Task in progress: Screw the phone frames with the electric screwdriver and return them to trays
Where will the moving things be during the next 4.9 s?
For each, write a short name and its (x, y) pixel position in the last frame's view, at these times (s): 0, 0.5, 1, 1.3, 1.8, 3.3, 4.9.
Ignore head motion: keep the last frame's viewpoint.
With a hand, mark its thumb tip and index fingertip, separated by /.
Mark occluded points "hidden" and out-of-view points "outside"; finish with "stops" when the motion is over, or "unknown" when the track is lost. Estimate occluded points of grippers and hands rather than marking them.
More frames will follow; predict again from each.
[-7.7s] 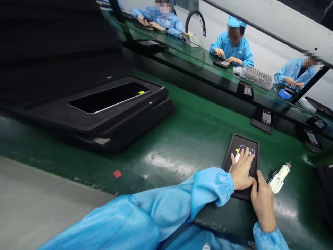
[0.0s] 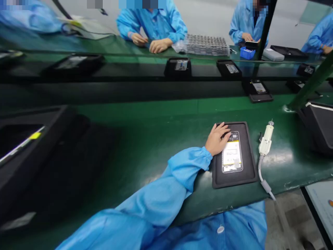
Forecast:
black foam tray: (234, 155) (236, 155) (237, 154) (238, 154) (239, 153) (119, 151) outside
phone frame with yellow tab: (232, 152) (232, 152) (232, 152) (232, 150) (246, 144) (83, 143) outside
left hand: (231, 134)/(232, 131) (227, 131)/(230, 127) (217, 128)/(220, 119) (219, 129)/(222, 120) (219, 130)/(224, 121) (74, 208)/(118, 187) unknown

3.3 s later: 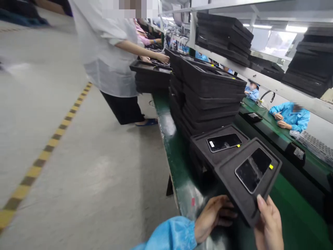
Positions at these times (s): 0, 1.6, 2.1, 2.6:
black foam tray: (249, 179) (218, 136) stops
phone frame with yellow tab: (254, 169) (219, 133) stops
black foam tray: outside outside (324, 211) outside
phone frame with yellow tab: outside outside (329, 210) outside
right hand: (257, 195)/(253, 187) (243, 175)/(251, 167) (326, 231)/(331, 229) outside

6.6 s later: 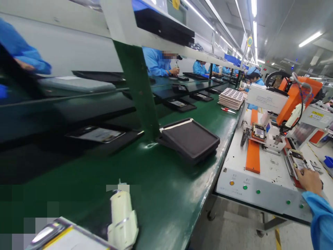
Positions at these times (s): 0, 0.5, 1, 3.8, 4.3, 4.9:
phone frame with yellow tab: (299, 165) (244, 197) outside outside stops

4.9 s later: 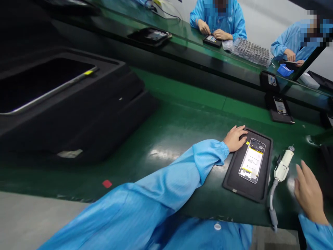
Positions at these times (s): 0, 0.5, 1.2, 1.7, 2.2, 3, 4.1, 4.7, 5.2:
white electric screwdriver: (284, 165) (284, 173) (296, 170) (288, 174) (304, 183) (291, 166) stops
black foam tray: (249, 165) (248, 165) (249, 164) (250, 164) (249, 166) (250, 171) (132, 132) outside hidden
phone frame with yellow tab: (252, 160) (252, 160) (252, 160) (252, 160) (252, 160) (249, 154) (123, 110) hidden hidden
black foam tray: (280, 109) (280, 109) (280, 109) (280, 109) (280, 109) (280, 109) hidden hidden (261, 99)
phone frame with yellow tab: (280, 106) (280, 106) (280, 106) (280, 106) (280, 106) (280, 106) hidden hidden (257, 99)
left hand: (245, 138)/(248, 133) (244, 137)/(248, 133) (245, 137)/(248, 133) (245, 137)/(248, 133) (251, 141)/(253, 134) (250, 146)/(250, 127) (128, 148)/(157, 145) (153, 151)/(164, 145) (250, 118)/(254, 117)
right hand: (297, 181)/(294, 167) (289, 166)/(285, 156) (271, 161)/(276, 156) (263, 164)/(267, 162) (287, 166)/(295, 158) (278, 171)/(276, 165) (164, 132)/(181, 122) (80, 120)/(126, 102) unknown

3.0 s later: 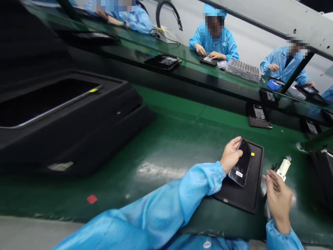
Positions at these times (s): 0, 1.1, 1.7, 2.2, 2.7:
black foam tray: (242, 181) (127, 143) outside hidden hidden
phone frame with yellow tab: (240, 162) (125, 123) outside hidden hidden
black foam tray: (259, 115) hidden hidden (249, 110) (255, 127)
phone frame with yellow tab: (259, 112) hidden hidden (250, 107) (258, 122)
left hand: (242, 155)/(242, 137) (121, 160)/(149, 157) (145, 163)/(156, 158) (241, 128)/(246, 126) (246, 138)/(246, 137)
right hand: (269, 179)/(268, 172) (157, 142)/(174, 133) (87, 132)/(125, 116) unknown

